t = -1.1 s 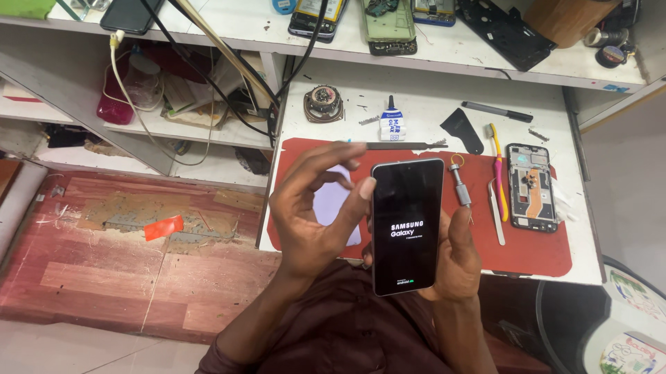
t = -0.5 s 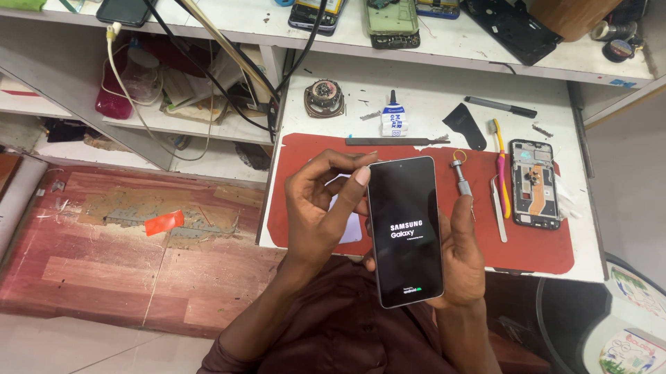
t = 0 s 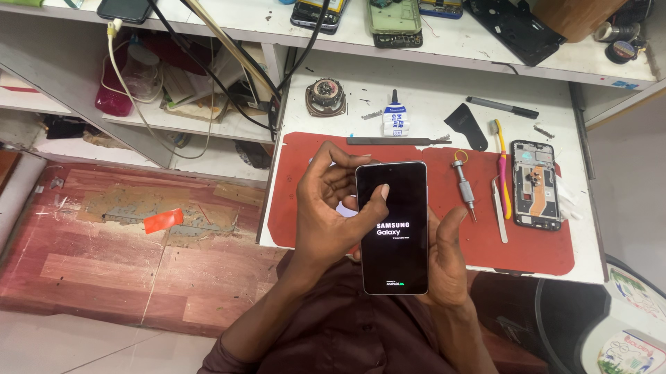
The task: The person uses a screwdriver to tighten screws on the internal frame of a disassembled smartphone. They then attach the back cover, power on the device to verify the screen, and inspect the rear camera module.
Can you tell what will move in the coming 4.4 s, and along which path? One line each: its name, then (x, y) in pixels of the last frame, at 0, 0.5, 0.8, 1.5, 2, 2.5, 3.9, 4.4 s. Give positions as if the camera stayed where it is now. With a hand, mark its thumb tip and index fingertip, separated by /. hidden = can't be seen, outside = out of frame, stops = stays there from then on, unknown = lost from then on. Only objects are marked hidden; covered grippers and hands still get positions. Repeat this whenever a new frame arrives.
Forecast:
Samsung Galaxy smartphone without back cover: (393, 229) (389, 236) (389, 236) (413, 226) (413, 222) (388, 215) (419, 274) (416, 282)
left hand: (386, 190)/(360, 170) (413, 183)/(407, 180) (411, 182)/(406, 179) (339, 155)/(346, 136) (383, 193)/(382, 157) (364, 177)/(365, 152) (366, 211)/(377, 195) (363, 224)/(376, 210)
right hand: (464, 211)/(387, 197) (459, 215)/(374, 205) (458, 213)/(375, 205) (495, 201)/(396, 180) (498, 198)/(404, 177) (409, 213)/(392, 191) (461, 285)/(426, 254) (452, 299)/(428, 274)

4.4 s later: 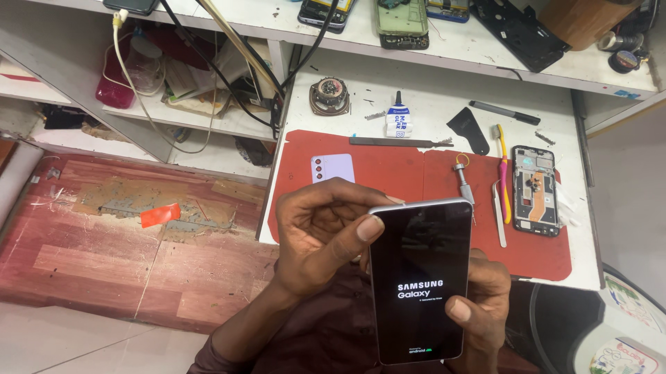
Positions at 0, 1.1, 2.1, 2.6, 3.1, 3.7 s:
Samsung Galaxy smartphone without back cover: (420, 282) (429, 240) (430, 257) (430, 260) (431, 262) (429, 253)
left hand: (370, 221)/(384, 208) (391, 207)/(383, 168) (397, 222)/(399, 188) (396, 221)/(401, 185) (397, 222)/(402, 190) (393, 215)/(399, 196)
right hand: (454, 300)/(430, 275) (416, 248)/(414, 266) (420, 273)/(402, 299) (423, 274)/(398, 298) (425, 277)/(396, 299) (418, 266)/(398, 283)

